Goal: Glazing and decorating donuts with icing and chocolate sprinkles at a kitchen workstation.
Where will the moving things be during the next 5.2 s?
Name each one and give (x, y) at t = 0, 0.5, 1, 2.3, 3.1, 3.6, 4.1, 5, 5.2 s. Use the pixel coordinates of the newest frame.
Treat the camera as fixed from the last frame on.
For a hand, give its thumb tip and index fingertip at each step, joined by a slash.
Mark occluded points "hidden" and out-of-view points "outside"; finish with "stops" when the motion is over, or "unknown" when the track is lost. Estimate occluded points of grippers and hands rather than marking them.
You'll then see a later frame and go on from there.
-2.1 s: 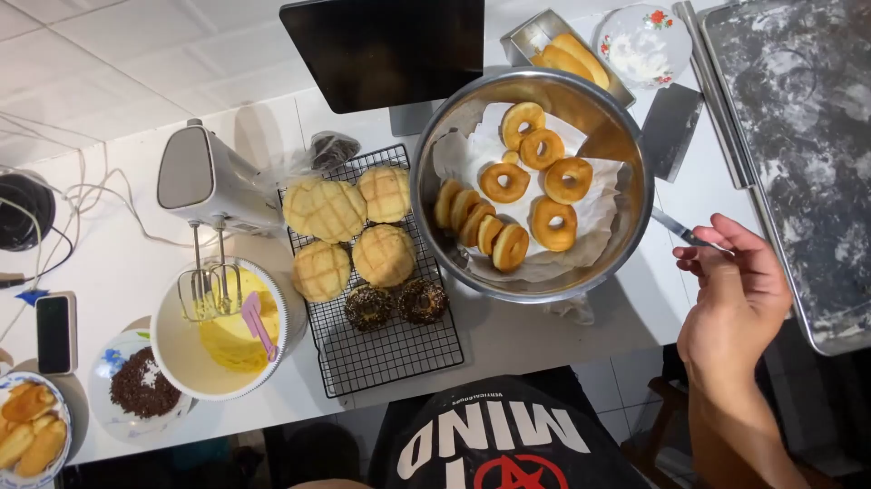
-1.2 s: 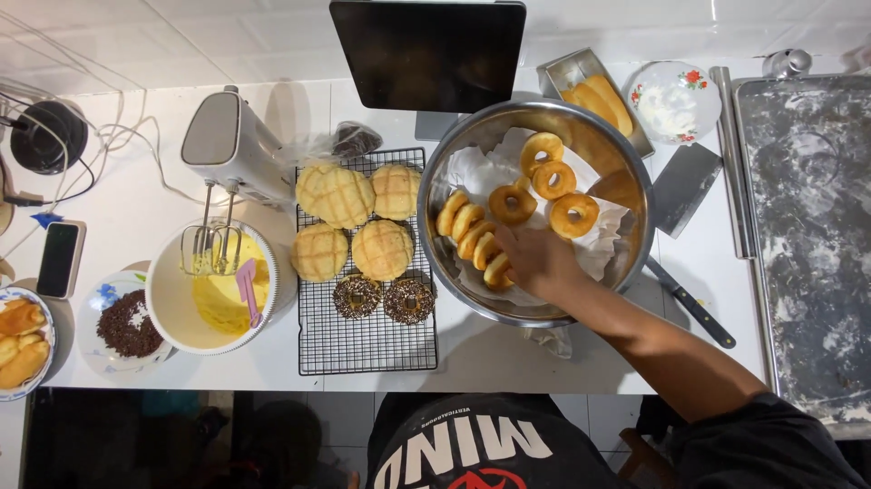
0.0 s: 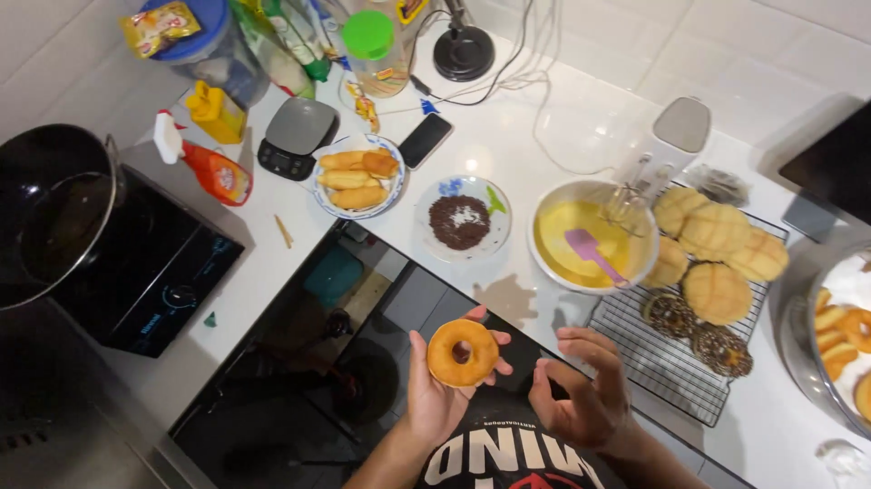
ring donut: (461, 353) (357, 253) (395, 157) (517, 66) outside outside (482, 2) stops
purple spatula: (593, 255) (587, 247) (580, 226) (574, 184) (560, 158) (566, 167) (489, 165) (539, 180) (527, 161)
left hand: (410, 330)/(483, 311) (315, 244)/(365, 234) (366, 136)/(412, 150) (495, 41)/(568, 63) (441, 21)/outside (431, 1)/outside outside/(521, 27) outside/(523, 18) outside/(526, 23)
right hand: (544, 364)/(546, 364) (606, 270)/(607, 261) (568, 246)/(577, 238) (574, 196)/(597, 180) (559, 166)/(578, 154) (561, 172)/(580, 159) (515, 155)/(534, 140) (547, 173)/(556, 158) (549, 162)/(562, 147)

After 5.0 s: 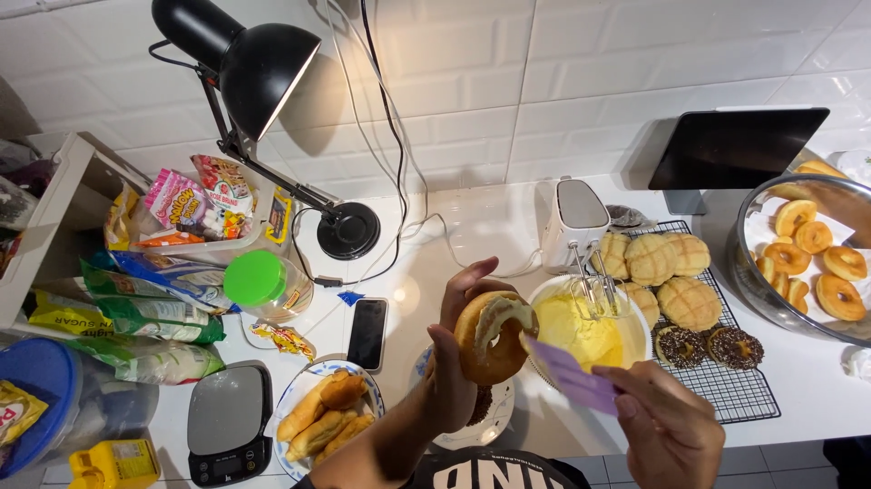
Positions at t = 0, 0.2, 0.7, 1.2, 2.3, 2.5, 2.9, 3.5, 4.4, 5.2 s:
ring donut: (495, 336) (496, 332) (485, 322) (492, 336) (500, 349) (484, 329) (484, 328) (480, 311) (420, 350) (491, 348)
purple spatula: (582, 382) (561, 374) (612, 360) (603, 328) (665, 312) (607, 347) (551, 372) (554, 355) (568, 347) (588, 405)
left hand: (429, 334)/(502, 287) (426, 332)/(507, 289) (426, 283)/(501, 267) (441, 280)/(512, 283) (449, 305)/(502, 281) (429, 310)/(475, 268) (411, 317)/(463, 264) (426, 287)/(486, 267) (396, 363)/(401, 318) (468, 379)/(456, 286)
right hand: (615, 399)/(599, 368) (615, 392)/(606, 363) (658, 379)/(665, 353) (649, 347)/(650, 329) (714, 343)/(713, 304) (650, 373)/(654, 348) (582, 389)/(583, 367) (600, 383)/(602, 362) (598, 375)/(593, 380) (629, 430)/(639, 400)

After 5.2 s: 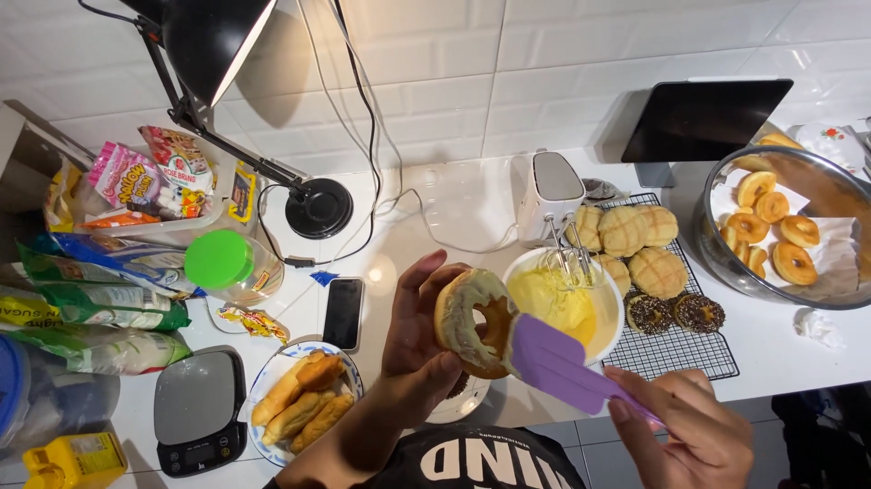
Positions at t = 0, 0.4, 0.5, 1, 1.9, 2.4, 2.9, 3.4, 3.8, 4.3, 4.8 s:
ring donut: (476, 322) (484, 331) (484, 334) (485, 330) (466, 310) (462, 289) (454, 309) (418, 315) (409, 330) (467, 320) (471, 317)
purple spatula: (572, 375) (595, 357) (610, 355) (607, 331) (555, 363) (580, 361) (535, 359) (560, 315) (551, 326) (554, 383) (604, 378)
left hand: (455, 355)/(439, 261) (454, 357)/(444, 264) (450, 353)/(443, 260) (455, 341)/(454, 259) (442, 341)/(444, 254) (434, 317)/(448, 254) (490, 345)/(403, 307) (393, 337)/(389, 301) (371, 340)/(373, 310) (435, 343)/(423, 284) (441, 343)/(425, 273)
right hand: (611, 397)/(621, 367) (652, 383)/(656, 351) (657, 379)/(665, 350) (658, 364)/(667, 339) (592, 391)/(599, 361) (586, 401)/(589, 367) (574, 399)/(576, 368) (588, 347)/(582, 338) (573, 342)/(571, 355) (582, 418)/(595, 386) (632, 409)/(639, 375)

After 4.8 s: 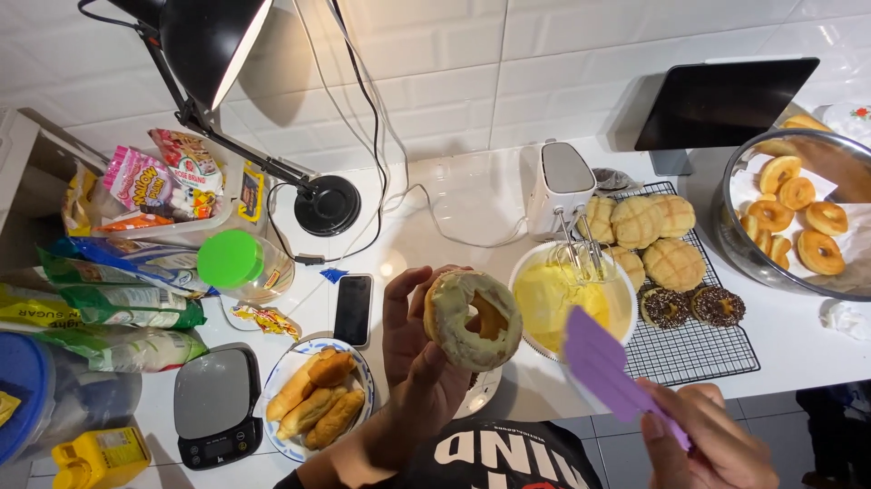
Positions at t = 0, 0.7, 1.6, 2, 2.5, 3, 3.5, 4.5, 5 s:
ring donut: (472, 319) (478, 303) (477, 314) (457, 302) (310, 362) (294, 385) (378, 360) (458, 349) (459, 336)
purple spatula: (614, 376) (609, 370) (615, 345) (584, 335) (582, 326) stops
floral plate of chocolate sprinkles: (472, 383) (472, 383) (472, 383) (472, 383) (472, 383) (450, 363) (441, 353) (454, 350) (454, 350)
left hand: (441, 347)/(426, 275) (449, 329)/(429, 262) (429, 310)/(470, 280) (414, 298)/(459, 278) (272, 374)/(301, 338) (254, 393)/(290, 370) (351, 354)/(366, 340) (473, 358)/(469, 348) (473, 341)/(459, 329)
right hand: (641, 410)/(649, 375) (618, 413)/(617, 381) (627, 386)/(634, 359) (621, 373)/(627, 344) (543, 388)/(549, 376) (503, 379)/(510, 376) (493, 366)/(502, 367) (526, 394)/(536, 381) (524, 392)/(532, 378)

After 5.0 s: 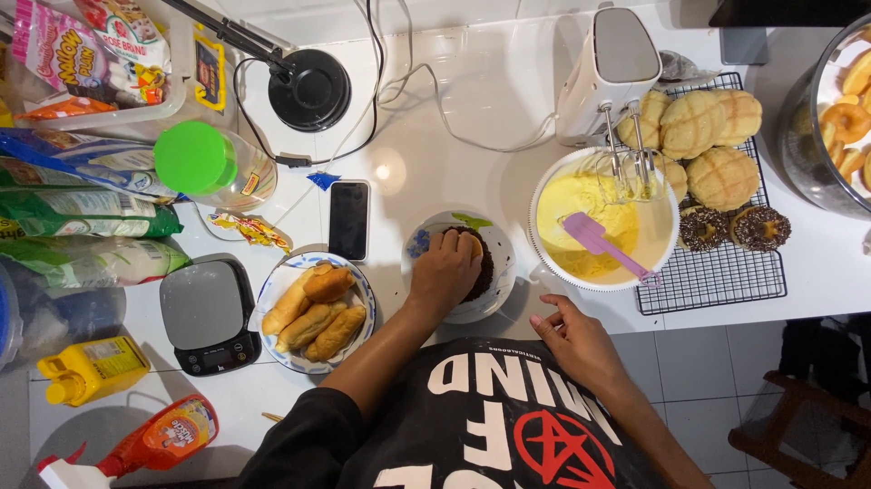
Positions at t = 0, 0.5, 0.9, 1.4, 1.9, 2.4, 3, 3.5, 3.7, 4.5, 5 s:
ring donut: (464, 251) (456, 267) (466, 252) (456, 269) (470, 263) (459, 253) (456, 279) (459, 265) (458, 255) (455, 267) (443, 276)
left hand: (480, 257)/(465, 244) (466, 280)/(463, 270) (480, 260)/(465, 248) (465, 288)/(466, 266) (479, 279)/(477, 249) (472, 266)/(466, 235) (460, 295)/(467, 269) (469, 288)/(470, 258) (473, 272)/(466, 243) (449, 261)/(448, 239) (411, 255)/(445, 249)
right hand: (534, 315)/(542, 299) (529, 314)/(538, 300) (523, 315)/(533, 302) (521, 317)/(531, 303) (521, 319)/(531, 305) (518, 323)/(527, 307) (521, 323)/(530, 307) (524, 323)/(532, 304) (520, 322)/(526, 305) (518, 320)/(522, 301) (445, 349)/(500, 252)

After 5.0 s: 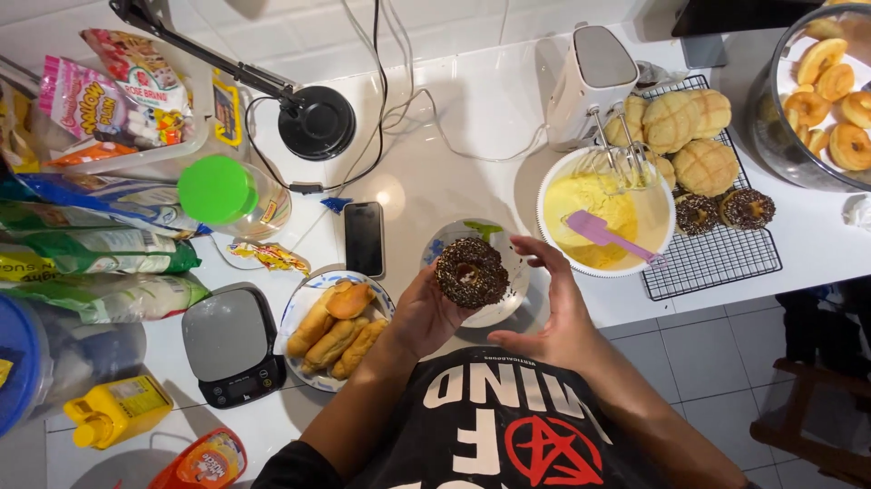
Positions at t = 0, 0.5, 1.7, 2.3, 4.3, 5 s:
ring donut: (471, 273) (487, 309) (785, 248) (775, 242) (795, 239) (795, 239)
left hand: (438, 257)/(470, 248) (457, 274)/(493, 289) (516, 283)/(536, 270) (532, 288)/(549, 275) unknown
right hand: (486, 336)/(529, 238) (461, 347)/(567, 248) (743, 254)/(846, 238) (737, 249)/(823, 229) outside/(870, 107) (846, 143)/(821, 129)

